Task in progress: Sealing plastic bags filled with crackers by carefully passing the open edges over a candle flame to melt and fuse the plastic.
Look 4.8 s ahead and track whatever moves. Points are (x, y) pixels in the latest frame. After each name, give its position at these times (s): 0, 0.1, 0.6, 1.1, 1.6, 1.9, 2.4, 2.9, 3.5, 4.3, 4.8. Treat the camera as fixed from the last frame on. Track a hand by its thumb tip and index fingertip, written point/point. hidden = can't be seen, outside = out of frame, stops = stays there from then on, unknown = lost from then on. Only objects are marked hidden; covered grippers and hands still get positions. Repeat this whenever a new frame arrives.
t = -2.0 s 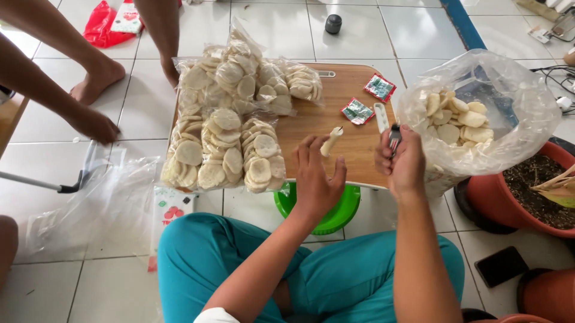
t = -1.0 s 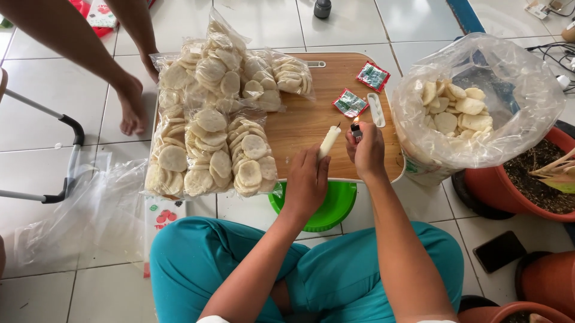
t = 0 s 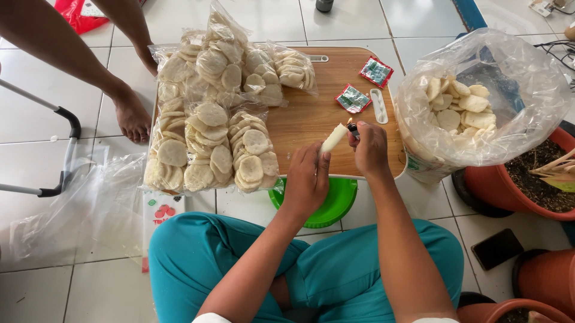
white candle: (333, 139) (333, 140) (332, 139) (332, 139) (331, 139) (331, 139) (329, 135) (317, 135) stops
small lighter: (354, 131) (354, 131) (354, 131) (354, 132) (353, 132) (353, 133) (364, 135) (374, 134) (380, 136) (176, 237) (132, 165)
left hand: (328, 152)/(327, 142) (328, 152)/(327, 142) (329, 152)/(326, 142) (327, 152)/(326, 142) (326, 151)/(325, 142) (326, 151)/(325, 142) (328, 148)/(326, 139) (324, 143)/(315, 128) (329, 150)/(295, 114) (157, 241)/(162, 237) (130, 166)/(90, 169)
right hand: (357, 123)/(351, 145) (357, 123)/(350, 145) (358, 124)/(350, 146) (356, 124)/(349, 146) (355, 125)/(349, 145) (356, 127)/(348, 146) (371, 123)/(356, 145) (380, 123)/(367, 145) (385, 128)/(373, 150) (277, 271)/(274, 251) (280, 256)/(280, 242)

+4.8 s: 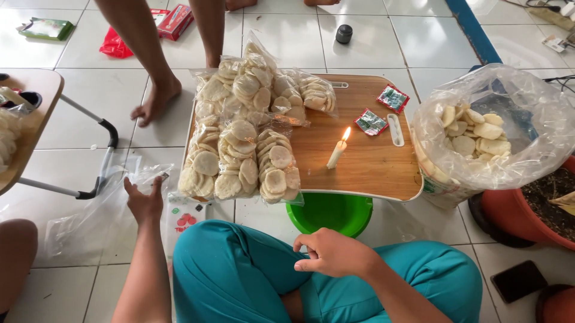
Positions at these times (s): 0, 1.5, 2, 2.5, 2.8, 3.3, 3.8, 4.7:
small lighter: (162, 178) hidden hidden hidden hidden hidden hidden (170, 107)
small clear bag of crackers: (253, 77) (257, 83) (256, 66) (265, 150) (320, 239) (327, 258) (348, 261) (358, 215)
left hand: (160, 178)/(125, 180) (260, 58)/(247, 60) (251, 29)/(249, 31) (236, 95)/(242, 110) (312, 206)/(322, 198) (331, 212)/(333, 206) (343, 211)/(344, 219) (339, 186)/(346, 186)
right hand: (299, 268)/(299, 255) (331, 227)/(340, 227) (333, 224)/(344, 225) (343, 228)/(342, 226) (346, 211)/(344, 204) (365, 218)/(365, 214) (386, 217)/(385, 227) (358, 169)/(353, 176)

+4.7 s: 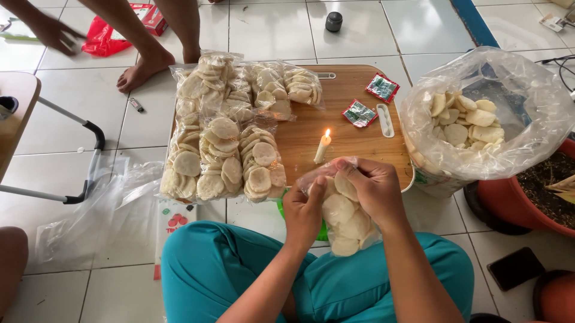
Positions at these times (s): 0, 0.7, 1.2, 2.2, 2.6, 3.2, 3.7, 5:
small clear bag of crackers: (343, 209) (346, 197) (337, 198) (363, 185) (370, 183) (350, 188) (319, 198) (352, 188)
left hand: (321, 181)/(329, 180) (311, 167)/(322, 165) (296, 163)/(310, 164) (325, 143)/(338, 150) (333, 145)/(345, 158) (311, 146)/(322, 154) (275, 161)/(285, 163) (318, 141)/(329, 151)
right hand: (341, 161)/(336, 169) (339, 142)/(342, 157) (338, 149)/(337, 152) (366, 129)/(362, 138) (382, 128)/(376, 136) (358, 131)/(353, 141) (325, 144)/(322, 156) (367, 135)/(362, 144)

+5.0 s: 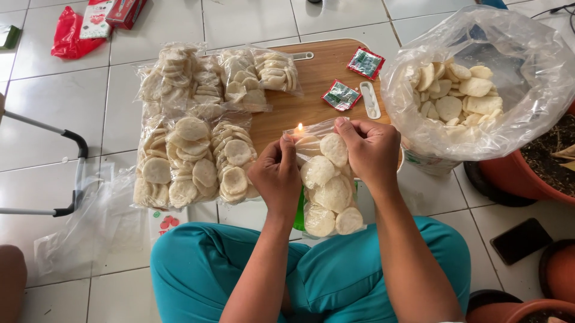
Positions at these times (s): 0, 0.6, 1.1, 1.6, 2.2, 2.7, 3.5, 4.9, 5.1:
small clear bag of crackers: (328, 182) (296, 198) (343, 202) (355, 239) (319, 256) (283, 221) (307, 217) (309, 181) (320, 177)
left hand: (284, 135)/(299, 144) (246, 158)/(260, 159) (313, 176)/(299, 151) (321, 238)/(317, 236) (292, 247)/(293, 249) (265, 216)/(274, 217) (282, 180)/(291, 178) (261, 154)/(281, 161) (278, 142)/(295, 151)
right hand: (342, 121)/(337, 131) (301, 135)/(300, 145) (329, 162)/(333, 174) (350, 201)/(344, 199) (319, 225)/(318, 223) (266, 274)/(274, 219) (329, 174)/(322, 183) (313, 128)/(307, 140) (330, 123)/(325, 132)

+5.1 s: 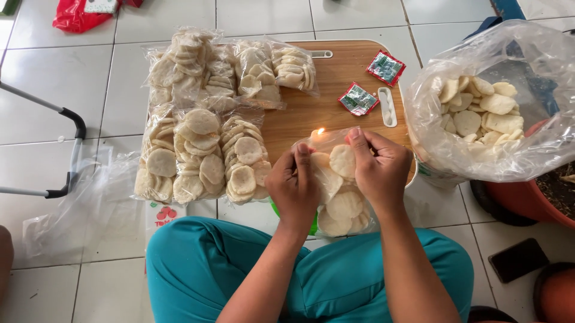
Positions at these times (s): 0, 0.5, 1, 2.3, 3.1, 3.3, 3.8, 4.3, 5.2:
small clear bag of crackers: (340, 186) (361, 185) (318, 198) (338, 211) (286, 317) outside outside outside (438, 220)
left hand: (301, 146)/(316, 156) (323, 140)/(336, 148) (266, 161)/(282, 165) (271, 179)/(270, 161) (269, 282)/(266, 259) (267, 282)/(269, 272) (272, 294)/(271, 287) (285, 300)/(288, 292) (321, 248)/(320, 264)
right hand: (355, 130)/(347, 139) (381, 128)/(370, 135) (321, 139)/(314, 151) (332, 161)/(331, 176) (286, 255)/(293, 269) (280, 268)/(287, 279) (286, 272)/(290, 286) (310, 285)/(312, 280) (525, 189)/(508, 188)

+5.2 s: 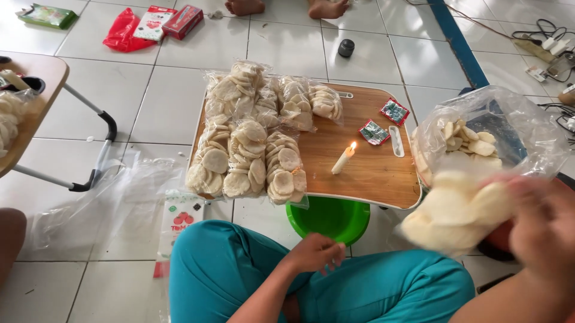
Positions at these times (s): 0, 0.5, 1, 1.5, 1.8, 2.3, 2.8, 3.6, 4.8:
small clear bag of crackers: (454, 211) (387, 95) (372, 109) stops
small clear bag of crackers: (326, 102) (326, 102) (326, 102) (326, 102) (333, 102) (372, 31) (387, 187) (351, 209) (364, 204)
left hand: (343, 246)/(339, 262) (350, 254)/(335, 274) (349, 258)/(332, 273) (349, 261)/(331, 276) (349, 261)/(332, 275) (350, 260)/(332, 274) (334, 221)/(343, 211) (344, 182)/(342, 184) (345, 173)/(347, 181)
right hand: (517, 185)/(505, 186) (411, 62)/(403, 65) (390, 74)/(382, 83) (321, 90)/(347, 97) (328, 103)/(342, 97) (377, 55)/(382, 16) (385, 228)/(398, 177) (361, 190)/(355, 195) (366, 168)/(364, 171)

